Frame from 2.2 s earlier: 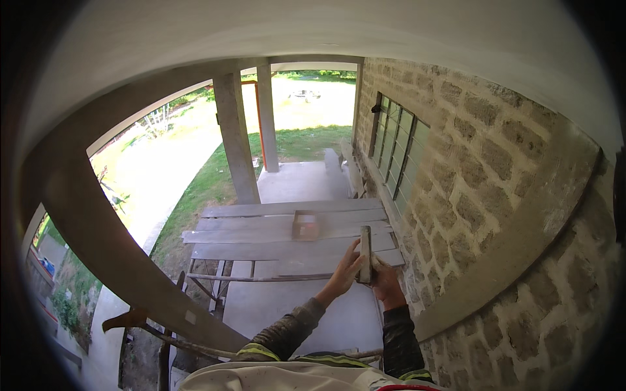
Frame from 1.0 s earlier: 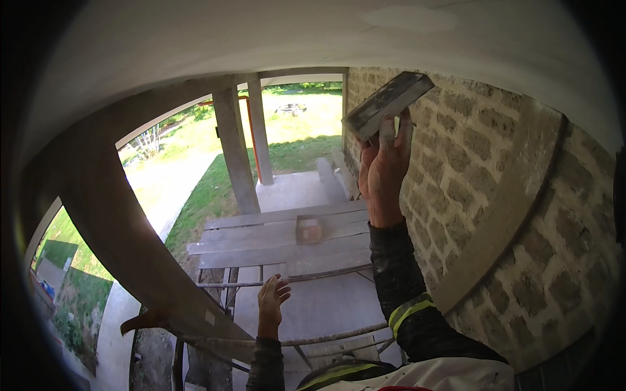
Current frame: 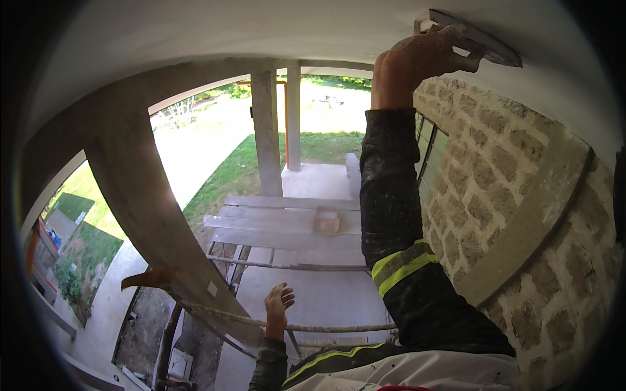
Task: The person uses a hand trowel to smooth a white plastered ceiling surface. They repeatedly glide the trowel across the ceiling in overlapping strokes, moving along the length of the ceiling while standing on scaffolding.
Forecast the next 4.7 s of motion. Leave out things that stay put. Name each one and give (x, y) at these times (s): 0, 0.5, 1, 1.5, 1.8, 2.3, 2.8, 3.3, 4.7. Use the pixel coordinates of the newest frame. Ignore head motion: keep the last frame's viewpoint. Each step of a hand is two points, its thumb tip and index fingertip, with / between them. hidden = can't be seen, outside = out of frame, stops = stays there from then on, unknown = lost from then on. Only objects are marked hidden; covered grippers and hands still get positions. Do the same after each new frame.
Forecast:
flat rectangular hand trowel: (469, 37) (425, 32) (393, 19) (452, 27) (484, 37) (432, 31) (425, 21) (491, 38) (479, 37)
left hand: (279, 286)/(285, 285) (277, 298)/(283, 296) (276, 316)/(283, 314) (278, 323)/(283, 320) (284, 323)/(288, 320) (284, 323)/(289, 319) (284, 325)/(289, 322) (296, 320)/(300, 317) (309, 326)/(312, 324)
right hand: (457, 35)/(465, 34) (448, 32)/(444, 33) (429, 26)/(411, 15) (467, 34)/(452, 23) (485, 39)/(478, 35) (446, 26)/(449, 29) (442, 26)/(429, 16) (487, 40)/(485, 38) (473, 39)/(464, 31)

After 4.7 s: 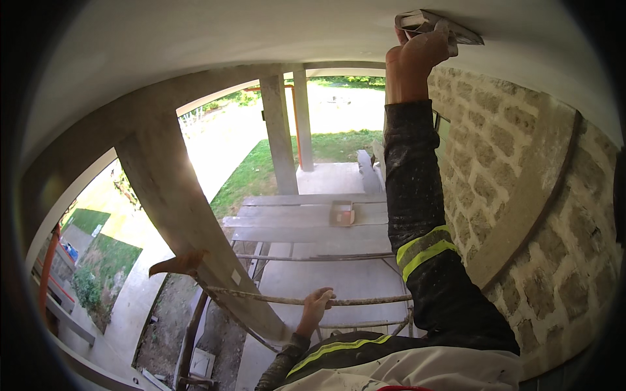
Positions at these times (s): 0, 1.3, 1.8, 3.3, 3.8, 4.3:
flat rectangular hand trowel: (439, 26) (409, 20) (400, 30) (343, 24) (414, 20) (427, 28)
right hand: (433, 29)/(428, 24) (416, 24)/(411, 21) (418, 28)/(415, 27) (368, 17)/(360, 15) (413, 23)/(409, 21) (419, 32)/(423, 33)

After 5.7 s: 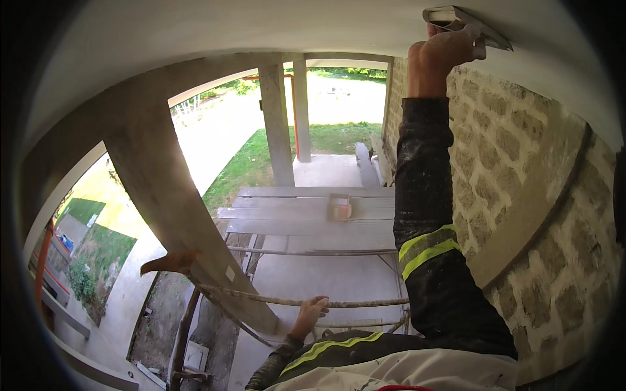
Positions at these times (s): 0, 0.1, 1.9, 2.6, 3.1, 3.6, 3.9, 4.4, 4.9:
flat rectangular hand trowel: (468, 26) (466, 28) (378, 19) (413, 24) (420, 14) (401, 5) (397, 9) (447, 23) (412, 24)
left hand: (325, 300)/(327, 300) (325, 299)/(328, 299) (321, 300)/(324, 299) (323, 300)/(326, 300) (321, 302)/(325, 301) (318, 304)/(321, 303) (319, 304)/(322, 304) (324, 301)/(327, 300) (334, 281)/(338, 281)
right hand: (463, 30)/(455, 24) (469, 36)/(466, 28) (399, 17)/(389, 14) (434, 23)/(421, 19) (417, 17)/(413, 13) (398, 10)/outside (407, 9)/(400, 4) (443, 19)/(446, 24) (425, 20)/(416, 19)

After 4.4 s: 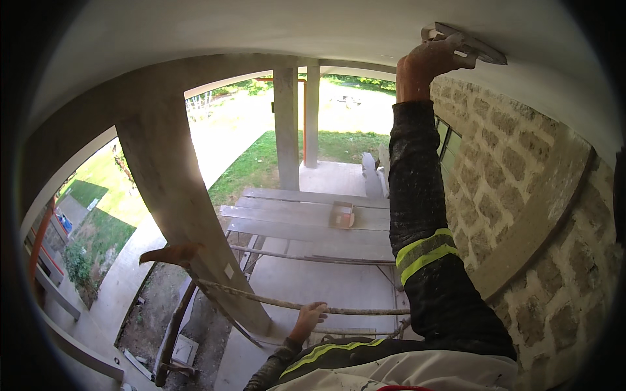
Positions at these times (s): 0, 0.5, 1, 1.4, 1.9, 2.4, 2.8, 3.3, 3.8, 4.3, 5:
flat rectangular hand trowel: (466, 43) (432, 41) (390, 160) (402, 139) (444, 36) (441, 41) (458, 49) (444, 39) (435, 34) (446, 40) (485, 51)
left hand: (323, 305)/(326, 305) (334, 287)/(338, 287) (371, 166)/(384, 161) (396, 139)/(396, 132) (444, 35)/(425, 35) (437, 39)/(416, 36) (446, 39)/(435, 39) (440, 40)/(422, 35) (434, 38)/(417, 34) (439, 37)/(434, 32) (472, 43)/(454, 37)
right hand: (463, 40)/(465, 44) (445, 38)/(436, 36) (415, 166)/(394, 151) (427, 207)/(414, 201) (414, 298)/(410, 297) (424, 299)/(420, 298) (422, 300)/(418, 298) (424, 301)/(421, 297) (425, 302)/(423, 299) (425, 304)/(423, 301) (431, 310)/(428, 306)

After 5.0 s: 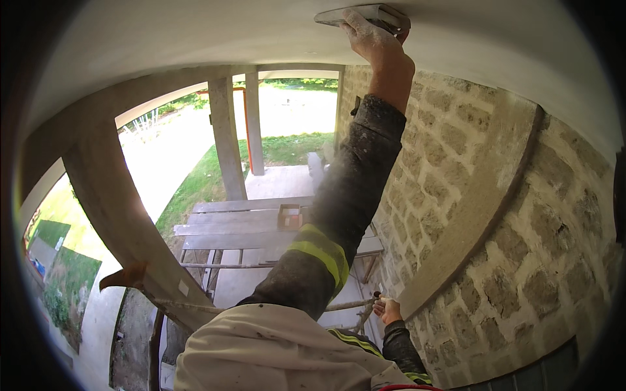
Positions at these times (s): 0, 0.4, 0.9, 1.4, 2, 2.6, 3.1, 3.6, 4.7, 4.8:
flat rectangular hand trowel: (363, 17) (337, 10) (319, 18) (332, 22) (335, 20) (348, 13) (332, 9) (322, 16) (340, 25) (335, 23)
left hand: (338, 11)/(332, 13) (331, 9)/(331, 6) (311, 22)/(306, 24) (317, 22)/(318, 23) (318, 19)/(321, 17) (346, 14)/(332, 18) (334, 13)/(330, 10) (321, 18)/(304, 23) (324, 22)/(321, 25) (322, 20)/(319, 21)

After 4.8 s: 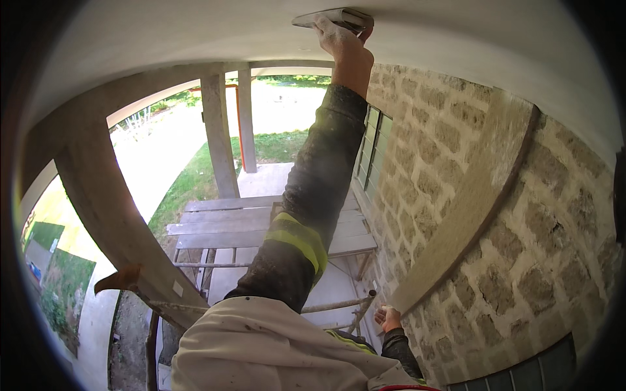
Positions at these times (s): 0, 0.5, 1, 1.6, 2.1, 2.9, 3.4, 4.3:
flat rectangular hand trowel: (333, 20) (299, 8) (352, 17) (346, 16) (344, 22) (306, 14) (332, 21) (333, 17)
left hand: (319, 17)/(316, 18) (302, 15)/(285, 16) (337, 12)/(327, 17) (344, 15)/(330, 20) (329, 19)/(324, 22) (306, 21)/(290, 23) (312, 18)/(308, 19) (332, 21)/(321, 21)

